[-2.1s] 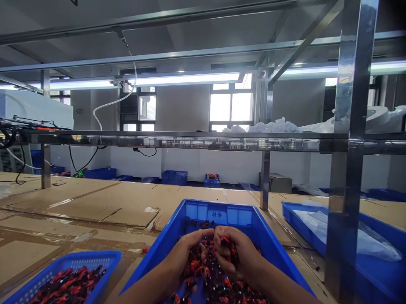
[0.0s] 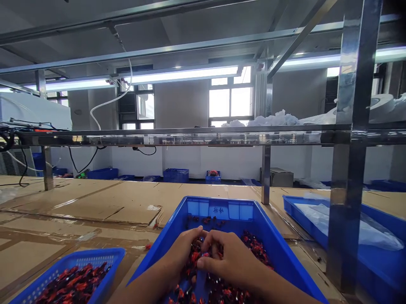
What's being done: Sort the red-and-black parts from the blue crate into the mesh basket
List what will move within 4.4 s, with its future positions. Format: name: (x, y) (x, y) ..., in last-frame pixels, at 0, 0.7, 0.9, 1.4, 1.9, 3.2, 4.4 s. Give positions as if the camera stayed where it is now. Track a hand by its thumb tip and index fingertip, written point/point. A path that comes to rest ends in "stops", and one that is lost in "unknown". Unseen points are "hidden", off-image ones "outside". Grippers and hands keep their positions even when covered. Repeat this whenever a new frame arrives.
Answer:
handful of red-and-black parts: (213, 252) (226, 246) (230, 246) (226, 251) (200, 250) (224, 248) (208, 237)
left hand: (205, 224)/(212, 239) (208, 232)/(207, 250) (208, 235)/(211, 247) (209, 233)/(214, 247) (203, 220)/(212, 246) (204, 223)/(214, 245) (209, 224)/(209, 239)
right hand: (200, 261)/(205, 254) (215, 229)/(216, 243) (220, 228)/(220, 239) (214, 229)/(215, 244) (205, 255)/(202, 251) (215, 228)/(214, 239) (206, 240)/(208, 227)

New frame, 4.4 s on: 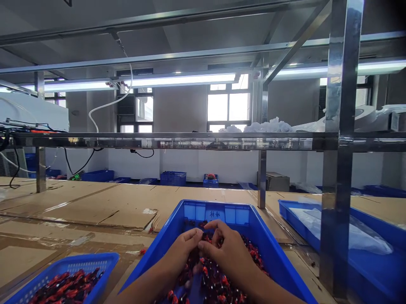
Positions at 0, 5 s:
handful of red-and-black parts: (204, 241) (198, 259)
left hand: (205, 228)/(205, 243) (204, 244)/(203, 259)

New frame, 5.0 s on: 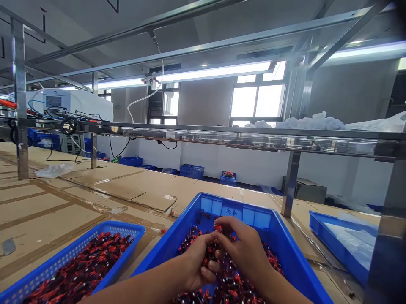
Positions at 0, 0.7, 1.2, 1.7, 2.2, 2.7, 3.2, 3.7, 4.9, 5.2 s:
handful of red-and-black parts: (213, 248) (215, 247) (219, 245) (218, 239) (215, 239) (214, 239) (214, 238) (211, 239) (212, 244) (208, 249)
left hand: (219, 236)/(217, 250) (224, 230)/(226, 242) (225, 228)/(222, 244) (219, 223)/(218, 243) (219, 221)/(222, 240) (218, 219)/(216, 242) (216, 218)/(220, 236) (217, 220)/(219, 235) (216, 221)/(220, 242) (213, 234)/(219, 240)
right hand: (217, 233)/(215, 223) (221, 222)/(221, 218) (221, 228)/(232, 233) (217, 239)/(224, 245) (222, 224)/(229, 237) (215, 237)/(229, 242) (225, 221)/(232, 233) (217, 234)/(216, 226) (221, 230)/(217, 222) (222, 234)/(218, 227)

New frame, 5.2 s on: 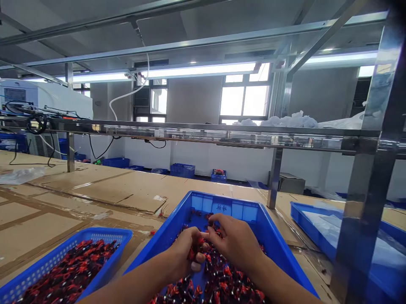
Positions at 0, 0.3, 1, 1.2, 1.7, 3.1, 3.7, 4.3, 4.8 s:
handful of red-and-black parts: (199, 247) (205, 241) (203, 237) (199, 243) (203, 234) (203, 243) (208, 234) (205, 241) (203, 231)
left hand: (204, 231)/(209, 236) (209, 221)/(212, 234) (203, 216)/(201, 235) (201, 233)/(205, 233) (207, 218)/(209, 222) (206, 219)/(210, 245) (209, 219)/(210, 237) (206, 235)/(207, 236) (203, 214)/(208, 219)
right hand: (211, 230)/(208, 223) (227, 207)/(220, 218) (204, 238)/(199, 230) (208, 239)/(206, 238) (206, 235)/(206, 232) (204, 248)/(201, 242) (206, 242)/(210, 227) (211, 227)/(210, 227) (207, 226)/(204, 229)

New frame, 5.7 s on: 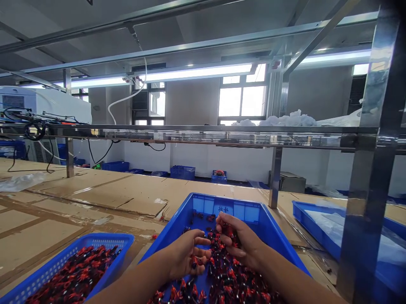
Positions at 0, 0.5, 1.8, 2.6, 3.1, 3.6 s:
handful of red-and-black parts: (225, 235) (200, 255) (219, 225) (204, 219) stops
left hand: (204, 231)/(209, 242) (199, 220)/(209, 232) (217, 229)/(218, 234) (205, 224)/(206, 210) (207, 226)/(209, 214) (209, 222)/(208, 217)
right hand: (221, 215)/(216, 226) (204, 264)/(196, 257) (225, 207)/(225, 217) (211, 225)/(207, 215) (213, 225)/(208, 218) (213, 230)/(208, 217)

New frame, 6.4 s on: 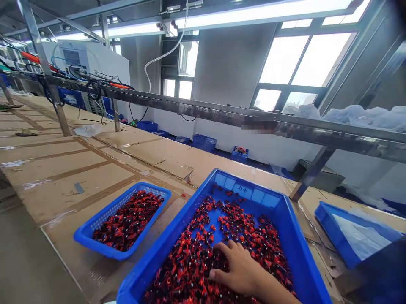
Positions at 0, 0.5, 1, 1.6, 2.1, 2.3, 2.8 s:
handful of red-and-black parts: hidden hidden (220, 284) (237, 220) (232, 228) (230, 229) (228, 228)

